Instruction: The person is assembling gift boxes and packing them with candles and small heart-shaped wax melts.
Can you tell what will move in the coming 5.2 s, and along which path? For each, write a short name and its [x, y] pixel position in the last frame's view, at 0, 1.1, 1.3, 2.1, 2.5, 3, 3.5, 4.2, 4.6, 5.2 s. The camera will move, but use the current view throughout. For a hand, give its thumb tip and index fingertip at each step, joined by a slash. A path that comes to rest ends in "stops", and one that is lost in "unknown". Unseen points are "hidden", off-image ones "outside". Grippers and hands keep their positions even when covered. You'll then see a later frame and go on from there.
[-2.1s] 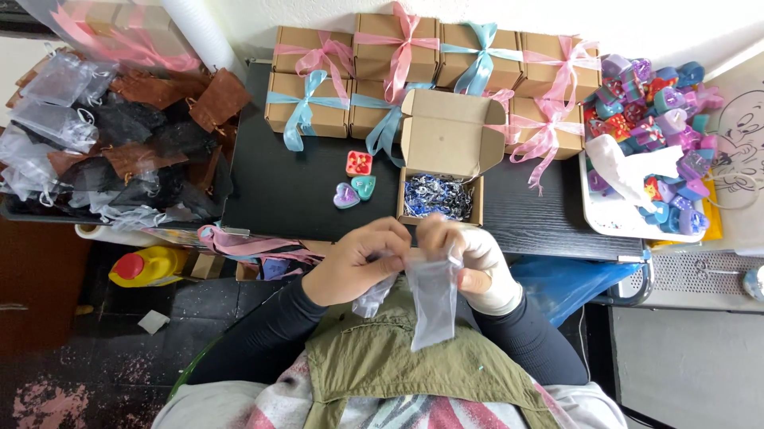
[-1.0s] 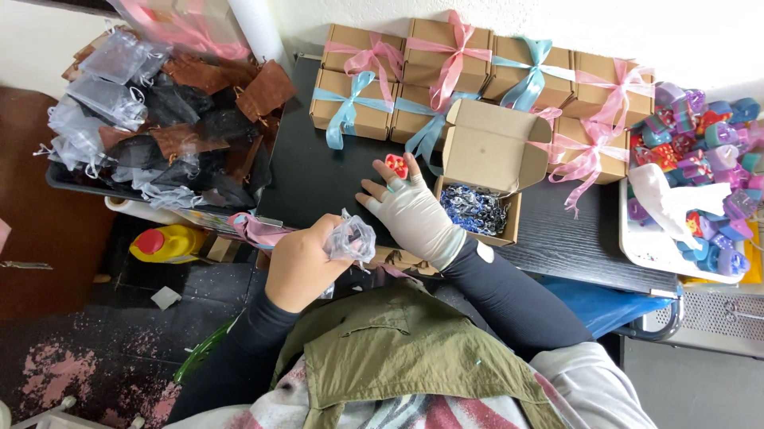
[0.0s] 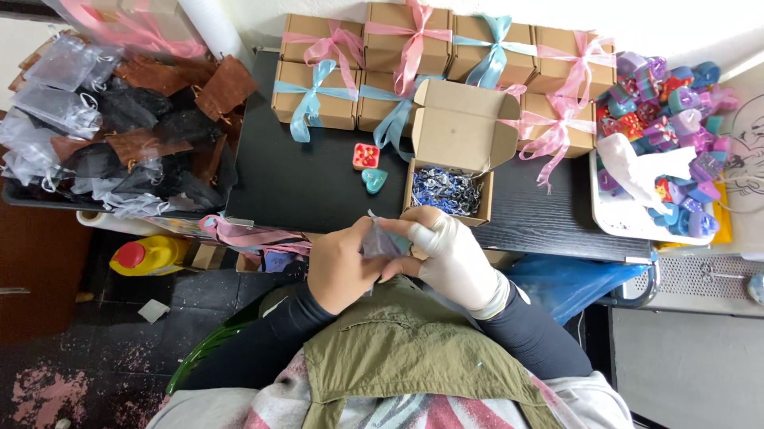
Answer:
purple heart wax melt: hidden [419, 282] [416, 280] [458, 282] [456, 260] [481, 197] [475, 190] stops
teal heart wax melt: [374, 180] [374, 180] [374, 180] [374, 180] [374, 180] [374, 180] [374, 180] [373, 190] [432, 244] [462, 253]
white organza pouch: [382, 242] [424, 276] [423, 272] [460, 269] [459, 246] [480, 192] [471, 186] stops
white organza pouch: hidden [385, 294] [386, 292] [408, 308] [419, 284] hidden hidden hidden hidden [397, 234]
left hand: [390, 257]/[371, 238] [407, 260]/[411, 253] [402, 233]/[421, 244] [440, 268]/[441, 265] [440, 245]/[433, 240] [429, 224]/[425, 220] [416, 218]/[413, 203] [375, 207]/[377, 179] [432, 260]/[432, 222] [388, 203]/[381, 167]
right hand: [386, 279]/[384, 222] [431, 288]/[440, 275] [438, 280]/[449, 266] [502, 226]/[513, 212] [454, 257]/[459, 232] [471, 195]/[488, 176] [469, 194]/[507, 166] [494, 240]/[497, 234] [439, 265]/[444, 222] [474, 281]/[458, 235]

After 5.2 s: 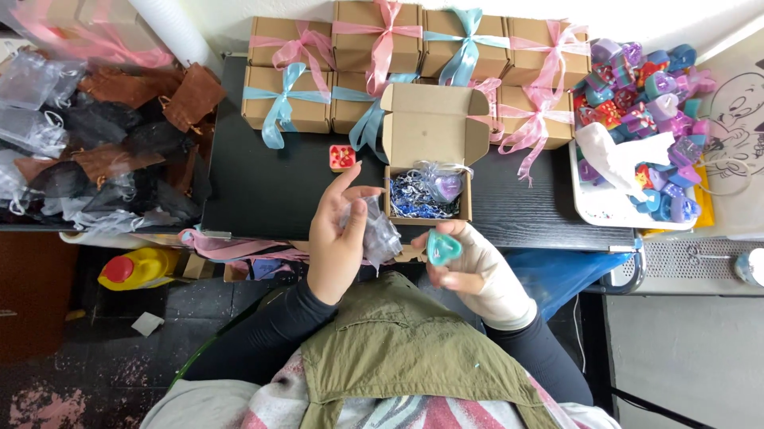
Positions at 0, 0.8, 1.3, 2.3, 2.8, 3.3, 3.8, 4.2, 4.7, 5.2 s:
teal heart wax melt: [443, 248] [446, 257] [424, 250] [450, 260] [431, 265] [419, 277] [401, 281] [393, 282] [438, 277] [422, 235]
white organza pouch: [377, 232] [396, 230] [391, 233] [418, 261] [425, 282] [423, 290] [412, 268] [402, 280] [436, 268] [420, 227]
left hand: [365, 203]/[357, 166] [385, 220]/[391, 217] [381, 213]/[394, 225] [365, 212]/[407, 229] [414, 279]/[434, 284] [407, 276]/[437, 264] [407, 243]/[431, 253] [370, 212]/[399, 226] [432, 295]/[444, 263] [416, 235]/[416, 212]
right hand: [455, 275]/[438, 230] [439, 287]/[433, 238] [425, 279]/[433, 234] [461, 279]/[454, 242] [444, 286]/[437, 246] [439, 290]/[452, 274] [439, 274]/[447, 255] [462, 316]/[489, 304] [473, 262]/[490, 256] [464, 235]/[483, 203]

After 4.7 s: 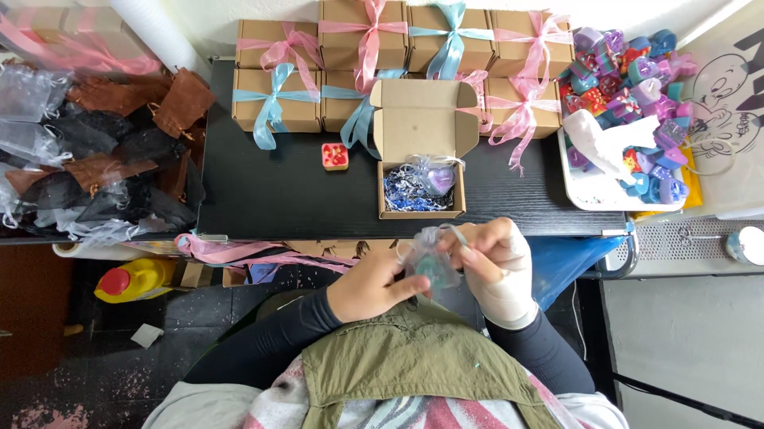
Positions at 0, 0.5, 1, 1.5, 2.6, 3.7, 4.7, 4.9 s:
teal heart wax melt: [432, 271] [416, 229] [410, 181] [396, 179] [385, 193] stops
red square candle: [334, 156] [334, 156] [334, 156] [334, 156] [333, 153] [460, 243] [409, 283] [421, 276]
white organza pouch: [430, 262] [414, 221] [415, 175] [399, 175] [388, 185] stops
black organza pouch: hidden hidden hidden hidden hidden [373, 232] [394, 252] [390, 264]
left hand: [427, 289]/[438, 257] [409, 230]/[408, 208] [398, 216]/[390, 205] [391, 223]/[390, 217] [346, 175]/[322, 137] [387, 238]/[389, 191] [390, 255]/[393, 222] [397, 274]/[404, 235]
right hand: [466, 254]/[484, 247] [457, 228]/[475, 196] [421, 184]/[435, 170] [399, 187]/[416, 159] [460, 216]/[466, 214] [468, 272]/[468, 222] [425, 308]/[410, 256] [441, 303]/[422, 256]

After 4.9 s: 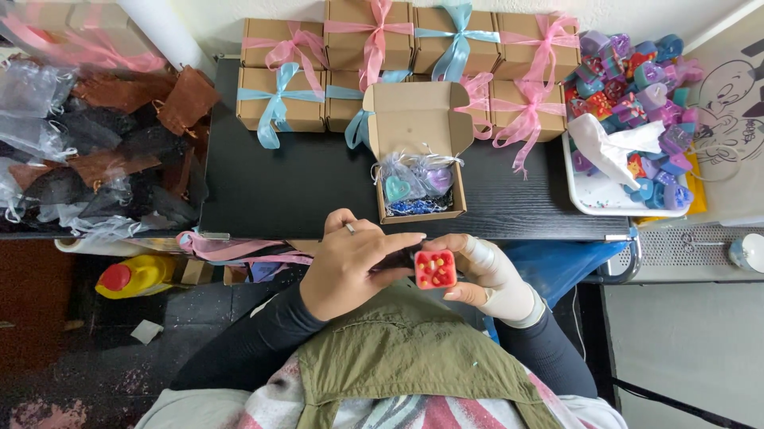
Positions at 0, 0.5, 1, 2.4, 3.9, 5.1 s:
red square candle: [434, 269] [444, 289] [451, 277] [417, 266] [388, 270] [436, 194]
black organza pouch: [400, 259] [403, 298] [396, 298] [409, 268] [398, 263] [442, 189]
left hand: [406, 269]/[415, 230] [399, 298]/[417, 275] [392, 277]/[388, 279] [421, 294]/[414, 263] [398, 227]/[416, 231] [406, 216]/[399, 206]
right hand: [449, 299]/[431, 252] [471, 301]/[430, 272] [476, 291]/[441, 258] [422, 300]/[430, 234] [422, 277]/[432, 263] [439, 183]/[444, 160]

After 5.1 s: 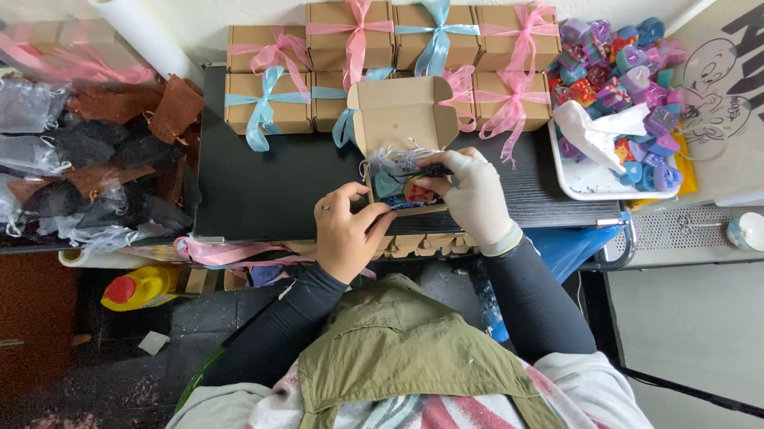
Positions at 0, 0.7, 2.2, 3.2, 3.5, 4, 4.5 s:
teal heart wax melt: [387, 184] [387, 184] [387, 184] [387, 184] [387, 184] [387, 184] [380, 206]
red square candle: [419, 192] [406, 205] [409, 214] [409, 214] [409, 214] [409, 214] [410, 227]
white organza pouch: [419, 177] [419, 177] [419, 177] [419, 177] [419, 177] [419, 177] [425, 193]
white organza pouch: [388, 176] [388, 176] [388, 176] [388, 176] [388, 176] [388, 176] [381, 200]
black organza pouch: [424, 187] [408, 201] [413, 209] [413, 209] [413, 209] [413, 209] [412, 221]
cardboard box with shredded filler: [408, 176] [407, 184] [414, 195] [414, 193] [413, 193] [412, 196] [414, 209]
left hand: [391, 216]/[383, 206] [384, 224]/[380, 214] [394, 230]/[383, 212] [394, 228]/[382, 212] [393, 227]/[381, 212] [397, 238]/[345, 157] [397, 249]/[369, 178]
right hand: [421, 182]/[424, 158] [409, 194]/[410, 180] [455, 213]/[467, 190] [452, 182]/[458, 180] [442, 194]/[446, 183] [499, 190]/[485, 153] [473, 256]/[459, 174]

